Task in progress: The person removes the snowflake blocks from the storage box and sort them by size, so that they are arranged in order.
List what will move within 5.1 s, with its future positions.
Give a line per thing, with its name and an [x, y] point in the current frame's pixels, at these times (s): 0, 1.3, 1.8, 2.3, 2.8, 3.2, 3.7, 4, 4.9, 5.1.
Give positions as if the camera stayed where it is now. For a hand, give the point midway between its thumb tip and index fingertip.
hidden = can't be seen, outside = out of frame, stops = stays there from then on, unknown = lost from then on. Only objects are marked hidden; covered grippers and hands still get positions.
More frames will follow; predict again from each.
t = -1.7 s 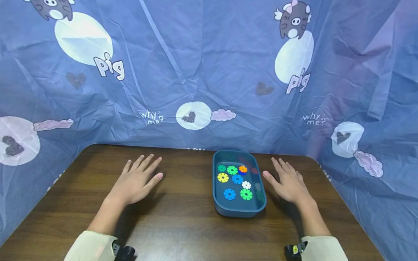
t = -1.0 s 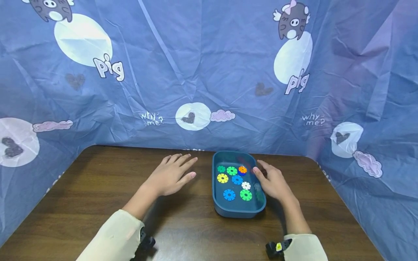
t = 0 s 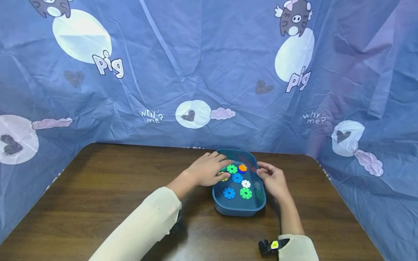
blue snowflake block: [237, 178] [237, 178] [238, 178] [239, 177] [242, 168] [234, 159] [212, 149] [198, 149] [187, 156] [188, 156]
left hand: [228, 168] [238, 177] [239, 176] [238, 174] [240, 164] [233, 155] [210, 145] [197, 145] [184, 153] [185, 153]

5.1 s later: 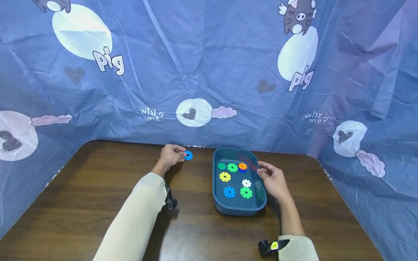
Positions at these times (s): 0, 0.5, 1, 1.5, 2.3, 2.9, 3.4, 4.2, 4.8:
blue snowflake block: [229, 192] [229, 192] [229, 192] [229, 192] [229, 192] [229, 192] [235, 191] [236, 191] [237, 174]
left hand: [185, 151] [187, 151] [189, 149] [218, 148] [239, 182] [232, 190] [235, 190] [236, 189] [237, 170]

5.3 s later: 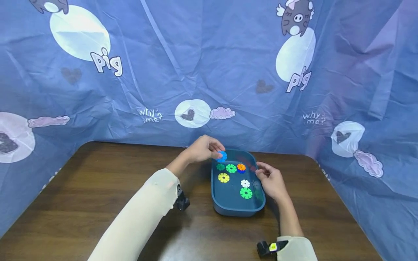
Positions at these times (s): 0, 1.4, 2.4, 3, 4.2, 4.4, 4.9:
blue snowflake block: [221, 156] [175, 155] [179, 157] stops
left hand: [220, 153] [174, 152] [176, 153] [177, 154] [223, 155] [228, 161] [239, 177]

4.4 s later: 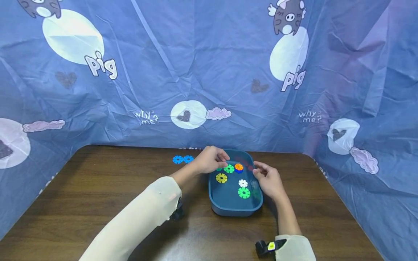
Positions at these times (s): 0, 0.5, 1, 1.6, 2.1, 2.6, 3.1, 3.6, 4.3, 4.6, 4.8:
green snowflake block: [244, 193] [244, 193] [244, 193] [244, 195] [243, 194] [244, 193] [243, 185] [223, 163] [183, 152] [169, 153] [164, 155]
left hand: [225, 161] [236, 177] [239, 187] [242, 192] [240, 191] [240, 191] [240, 180] [221, 159] [183, 149] [170, 149] [165, 151]

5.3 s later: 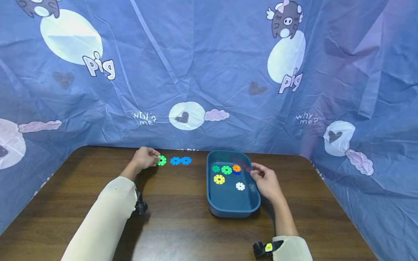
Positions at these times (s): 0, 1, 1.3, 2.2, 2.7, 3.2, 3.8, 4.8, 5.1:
green snowflake block: [227, 170] [227, 170] [227, 170] [227, 170] [227, 170] [228, 170] [230, 171] [233, 178] [233, 179]
left hand: [160, 157] [164, 156] [163, 155] [213, 153] [228, 163] [233, 165] [229, 168] [232, 175] [232, 176]

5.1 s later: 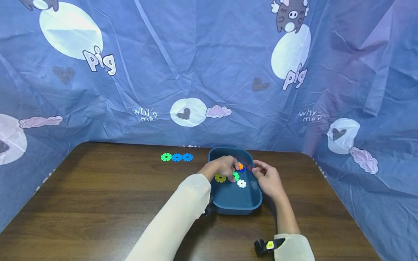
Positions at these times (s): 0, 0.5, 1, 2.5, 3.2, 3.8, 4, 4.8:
green snowflake block: [234, 176] [234, 177] [235, 172] [157, 148] [153, 155] stops
left hand: [234, 173] [233, 173] [233, 166] [156, 144] [151, 152] [153, 153] [153, 153] [156, 146]

